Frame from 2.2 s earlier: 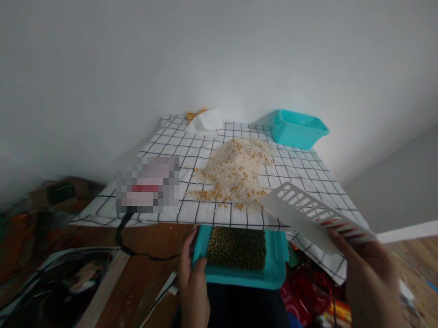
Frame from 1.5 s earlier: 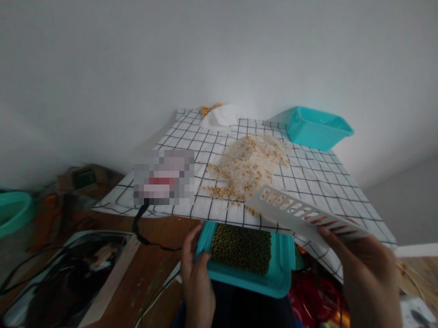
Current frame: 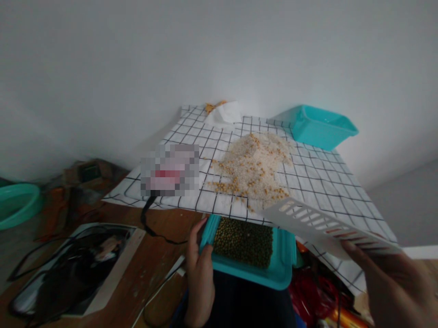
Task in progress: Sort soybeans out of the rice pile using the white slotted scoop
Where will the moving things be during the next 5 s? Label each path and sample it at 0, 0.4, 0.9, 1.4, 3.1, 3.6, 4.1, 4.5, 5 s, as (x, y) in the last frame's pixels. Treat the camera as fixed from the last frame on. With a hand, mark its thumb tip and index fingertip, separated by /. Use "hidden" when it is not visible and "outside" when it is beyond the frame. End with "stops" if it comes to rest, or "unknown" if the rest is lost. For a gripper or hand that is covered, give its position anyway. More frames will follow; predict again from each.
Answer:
white slotted scoop: (326, 230) (312, 216) (271, 170) (255, 181) (327, 184) (302, 188) (320, 186) (276, 185) (236, 168)
teal tray holding beans: (247, 251) (248, 251) (246, 250) (239, 247) stops
left hand: (211, 242)/(204, 220) (210, 240)/(204, 221) (210, 240)/(203, 220) (206, 240)/(197, 220) stops
right hand: (344, 241)/(341, 235) (320, 225)/(322, 217) (286, 177)/(285, 175) (270, 181)/(269, 180) (329, 191)/(327, 194) (302, 193)/(304, 196) (318, 195)/(321, 195) (293, 198)/(287, 197) (251, 169)/(253, 167)

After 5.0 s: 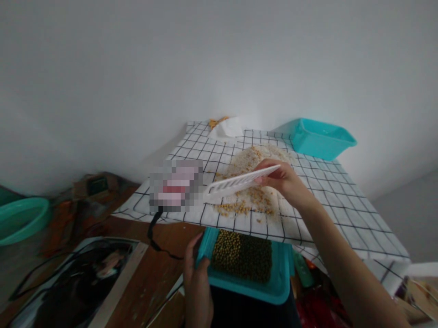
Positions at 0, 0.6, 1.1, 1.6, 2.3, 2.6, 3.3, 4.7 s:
white slotted scoop: (240, 182) (232, 223) (261, 196) (227, 213) (280, 176) (261, 182) (280, 197) (301, 217)
right hand: (254, 183)/(256, 181) (246, 241)/(232, 227) (270, 215)/(263, 209) (242, 226)/(228, 223) (294, 187)/(291, 188) (276, 182)/(275, 184) (294, 198)/(292, 199) (316, 227)/(314, 224)

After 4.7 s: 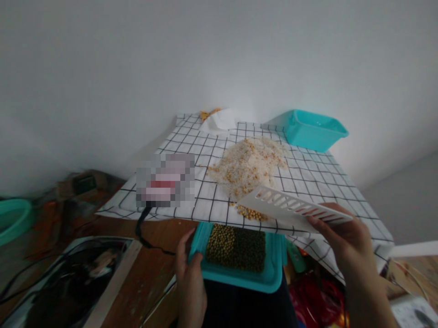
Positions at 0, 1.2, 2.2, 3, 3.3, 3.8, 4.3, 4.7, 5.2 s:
white slotted scoop: (293, 209) (296, 213) (285, 211) (278, 212) (277, 214) (278, 214) (279, 214) (275, 219) (286, 200)
left hand: (202, 250)/(193, 231) (202, 250)/(193, 232) (203, 250)/(194, 233) (193, 251)/(182, 235) unknown
right hand: (308, 217)/(306, 214) (310, 223)/(308, 220) (297, 220)/(294, 219) (289, 220)/(285, 218) (291, 223)/(287, 220) (289, 223)/(285, 219) (292, 224)/(288, 220) (292, 227)/(287, 227) (298, 210)/(297, 206)

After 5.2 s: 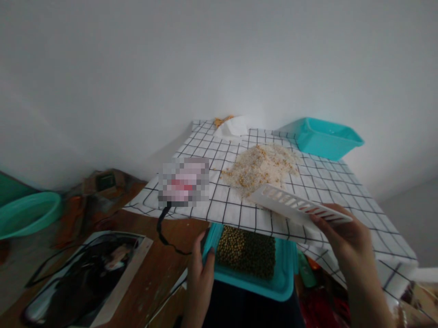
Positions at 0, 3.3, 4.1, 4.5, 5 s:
white slotted scoop: (298, 206) (414, 269) (373, 213) (326, 198) (344, 200)
teal tray holding beans: (250, 260) (299, 271) (287, 269) (271, 261) (265, 262)
left hand: (208, 245)/(206, 231) (256, 249)/(250, 231) (246, 251)/(238, 228) (234, 246)/(223, 228) (227, 244)/(219, 229)
right hand: (311, 216)/(309, 213) (430, 281)/(435, 284) (392, 224)/(391, 222) (342, 201)/(340, 199) (360, 208)/(363, 206)

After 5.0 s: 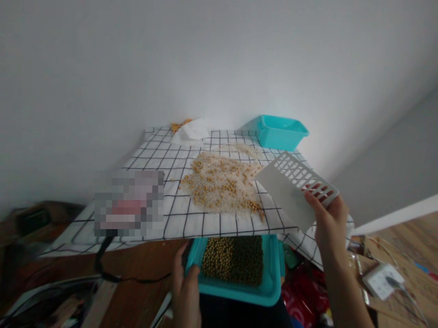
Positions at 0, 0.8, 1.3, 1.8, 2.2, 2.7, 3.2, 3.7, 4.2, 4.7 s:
white slotted scoop: (296, 189) (321, 223) (315, 224) (314, 229) (308, 228) (303, 218) (289, 209) (279, 193) (292, 213) (302, 215)
right hand: (307, 193)/(310, 190) (334, 224)/(339, 221) (329, 227)/(332, 220) (329, 231)/(330, 224) (323, 230)/(324, 224) (320, 222)/(321, 217) (299, 211)/(300, 209) (288, 199)/(290, 198) (305, 218)/(308, 216) (314, 221)/(316, 217)

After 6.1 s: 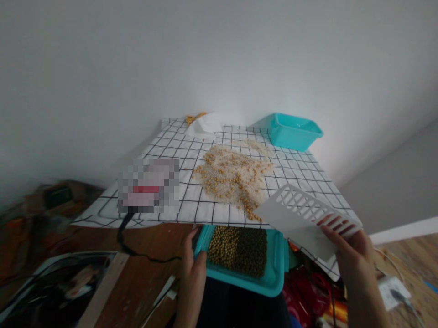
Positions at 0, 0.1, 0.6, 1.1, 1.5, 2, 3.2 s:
right hand: (321, 225)/(323, 220) (322, 226)/(324, 220) (322, 227)/(323, 220) (321, 227)/(321, 222) (315, 228)/(315, 223) (317, 219)/(319, 213) (319, 219)/(319, 216)

